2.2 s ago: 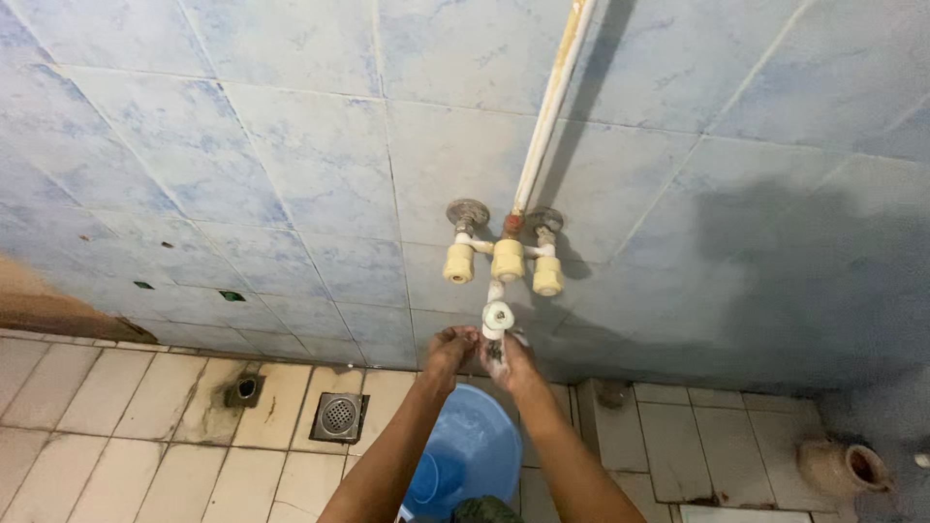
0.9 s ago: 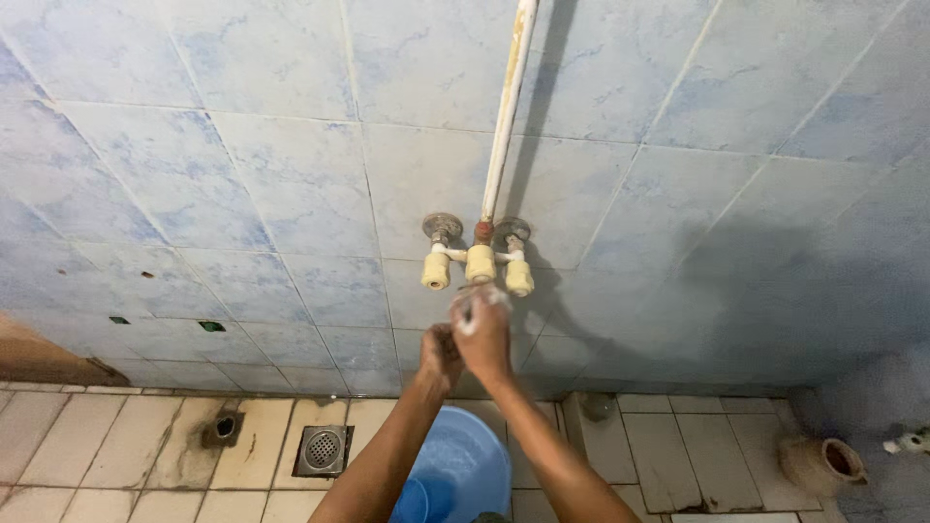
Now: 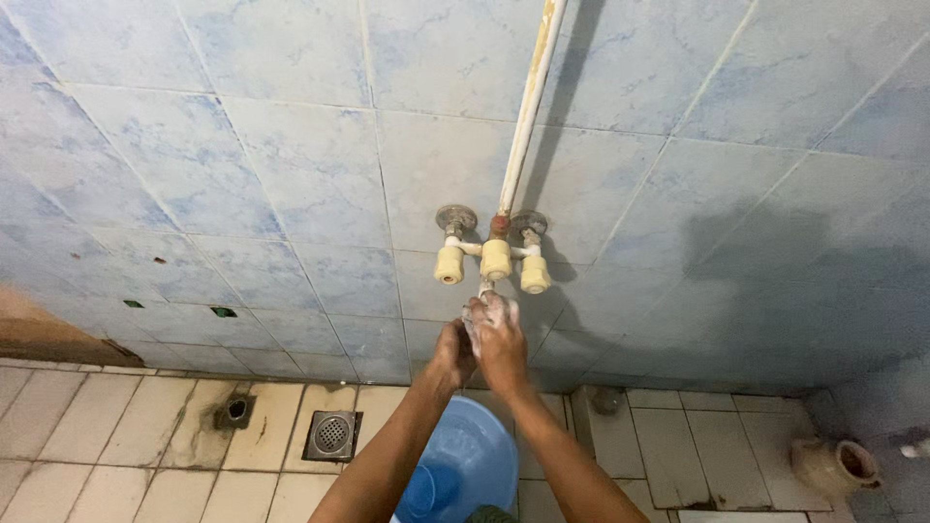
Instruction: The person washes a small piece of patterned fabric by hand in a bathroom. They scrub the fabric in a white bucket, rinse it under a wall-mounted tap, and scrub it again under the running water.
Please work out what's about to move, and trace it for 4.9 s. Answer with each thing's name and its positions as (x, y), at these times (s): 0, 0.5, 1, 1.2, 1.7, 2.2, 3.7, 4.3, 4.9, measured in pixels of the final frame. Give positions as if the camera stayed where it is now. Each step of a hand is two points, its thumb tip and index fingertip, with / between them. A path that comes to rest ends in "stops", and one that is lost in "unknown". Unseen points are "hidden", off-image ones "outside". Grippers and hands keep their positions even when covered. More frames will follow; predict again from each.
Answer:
small soapy grey patterned scrubbing cloth: (477, 312) (514, 300) (486, 341) (482, 345) (458, 342) (468, 256) (445, 229) (446, 216) (453, 224)
left hand: (463, 322)/(484, 318) (465, 324)/(482, 322) (446, 324)/(461, 323) (435, 327)/(450, 325) (417, 327)/(437, 320) (416, 304)/(434, 294) (419, 253)/(444, 245) (408, 250)/(440, 245) (419, 247)/(455, 247)
right hand: (468, 322)/(475, 300) (506, 289)/(505, 287) (498, 317)/(476, 316) (501, 332)/(470, 329) (472, 316)/(454, 317) (466, 261)/(469, 238) (427, 253)/(426, 244) (444, 220)/(452, 215) (472, 229)/(468, 224)

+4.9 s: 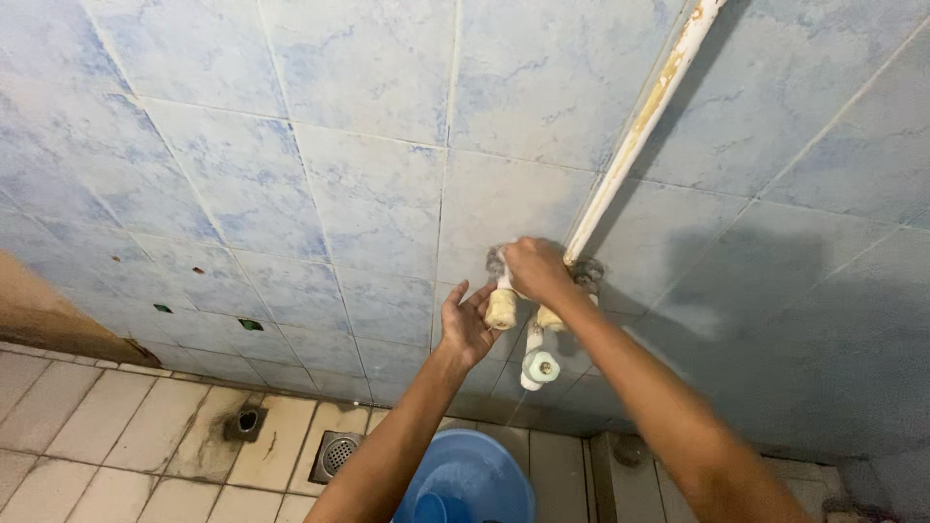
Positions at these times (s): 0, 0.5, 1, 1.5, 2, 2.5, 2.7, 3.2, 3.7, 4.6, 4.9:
small soapy grey patterned scrubbing cloth: (498, 263) (503, 271) (509, 272) (508, 276) (511, 288) (513, 275) (510, 298) (512, 281) (511, 272) (510, 286) (509, 288)
left hand: (463, 285)/(499, 286) (472, 285)/(504, 288) (473, 287)/(505, 288) (464, 294)/(496, 292) (487, 296)/(520, 295) (496, 291)/(524, 293) (492, 293)/(521, 298) (490, 295)/(520, 299) (495, 302)/(523, 305) (491, 303)/(515, 305) (485, 310)/(509, 311)
right hand: (518, 270)/(514, 264) (526, 279)/(517, 280) (528, 287)/(518, 284) (529, 289)/(514, 283) (517, 303)/(504, 289) (520, 282)/(517, 279) (526, 300)/(522, 294) (524, 294)/(516, 290) (524, 296)/(510, 283) (526, 291)/(518, 289) (510, 300)/(505, 297)

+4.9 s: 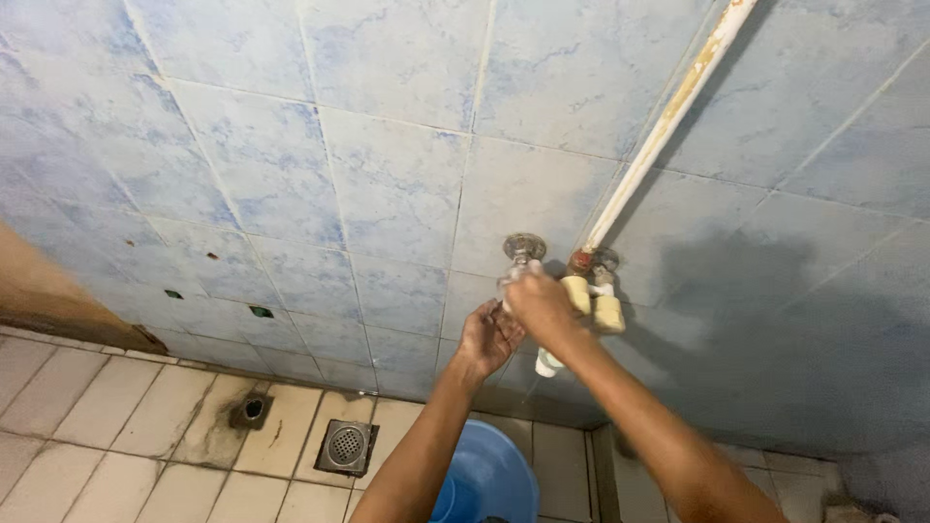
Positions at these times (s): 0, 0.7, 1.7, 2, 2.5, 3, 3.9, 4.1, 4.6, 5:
small soapy grey patterned scrubbing cloth: (517, 279) (511, 305) (518, 250) (524, 254) (529, 258) (527, 251) (516, 272) (507, 275) (513, 267) (511, 254)
left hand: (493, 301)/(516, 302) (498, 299)/(525, 298) (489, 277)/(510, 278) (501, 281)/(508, 278) (499, 275)/(510, 279) (452, 297)/(443, 294) (482, 268)/(516, 270) (477, 271)/(512, 273) (469, 274)/(501, 274) (462, 263)/(493, 258)
right hand: (519, 291)/(513, 288) (517, 328)/(507, 310) (526, 235)/(522, 235) (530, 243)/(530, 243) (534, 246)/(537, 247) (535, 239)/(534, 238) (513, 293)/(512, 280) (510, 294)/(504, 289) (500, 309)/(508, 292) (514, 261)/(514, 264)

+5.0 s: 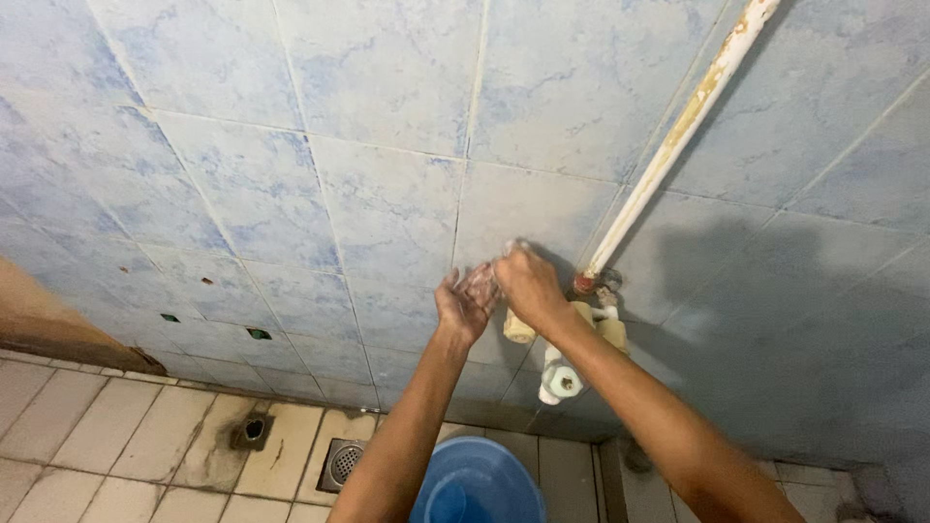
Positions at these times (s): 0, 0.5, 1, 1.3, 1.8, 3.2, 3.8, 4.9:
left hand: (455, 271)/(486, 265) (468, 268)/(491, 267) (465, 270)/(492, 266) (473, 271)/(492, 265) (464, 272)/(485, 265) (468, 266)/(493, 262) (468, 272)/(490, 267) (493, 287)/(503, 288)
right hand: (507, 269)/(507, 272) (524, 254)/(525, 255) (513, 268)/(515, 267) (513, 255)/(509, 256) (481, 291)/(472, 284) (510, 258)/(515, 259) (521, 261)/(512, 264) (477, 301)/(477, 291)

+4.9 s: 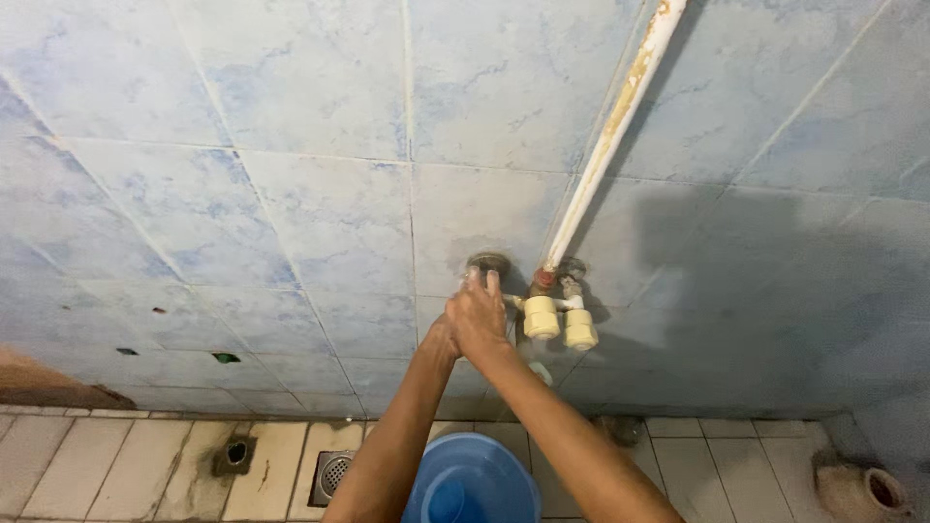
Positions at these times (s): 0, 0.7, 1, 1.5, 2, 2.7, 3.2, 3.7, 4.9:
small soapy grey patterned scrubbing cloth: (480, 282) (491, 296) (483, 298) (469, 277) (483, 304) (503, 293) (513, 282) (503, 308) (491, 314)
left hand: (479, 300)/(489, 300) (495, 311)/(493, 294) (484, 324)/(487, 304) (461, 275)/(470, 270) (462, 284)/(490, 293) (470, 302)/(493, 298) (464, 320)/(494, 324) (468, 315)/(495, 308) (446, 332)/(484, 322)
right hand: (463, 320)/(462, 309) (456, 332)/(460, 316) (455, 330)/(458, 316) (473, 311)/(469, 277) (494, 329)/(486, 309) (476, 318)/(478, 312) (488, 297)/(496, 293) (490, 340)/(489, 331) (472, 343)/(475, 337)

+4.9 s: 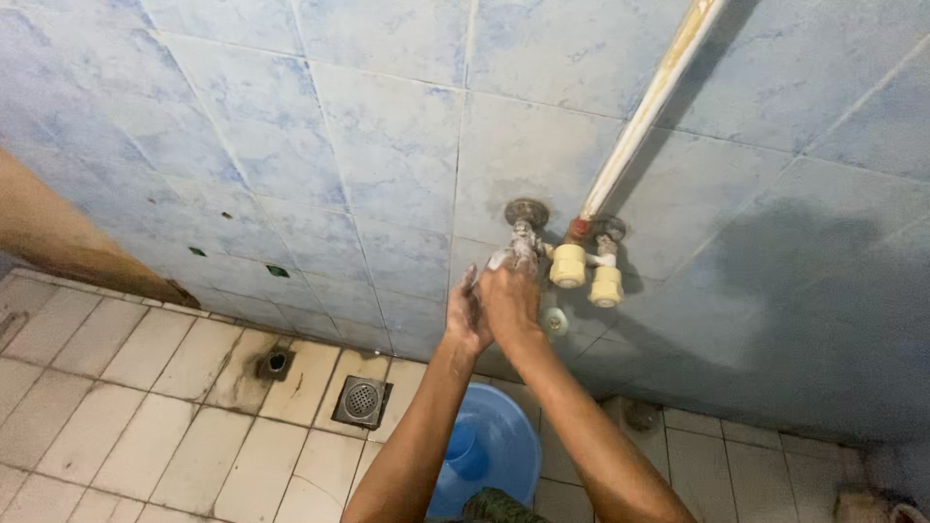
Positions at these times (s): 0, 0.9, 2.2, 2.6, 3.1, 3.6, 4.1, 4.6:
small soapy grey patterned scrubbing cloth: (516, 256) (498, 255) (507, 261) (516, 246) (495, 287) (512, 285) (510, 275) (511, 273)
left hand: (471, 268)/(508, 264) (476, 276)/(504, 272) (469, 278)/(505, 271) (468, 265)/(500, 262) (459, 272)/(491, 261) (463, 260)/(494, 251) (464, 248)/(494, 245) (464, 245)/(494, 242)
right hand: (494, 280)/(498, 276) (501, 258)/(499, 237) (494, 297)/(493, 259) (507, 260)/(507, 235) (524, 277)/(518, 280) (549, 265)/(518, 253) (548, 254)/(520, 243) (537, 264)/(521, 253)

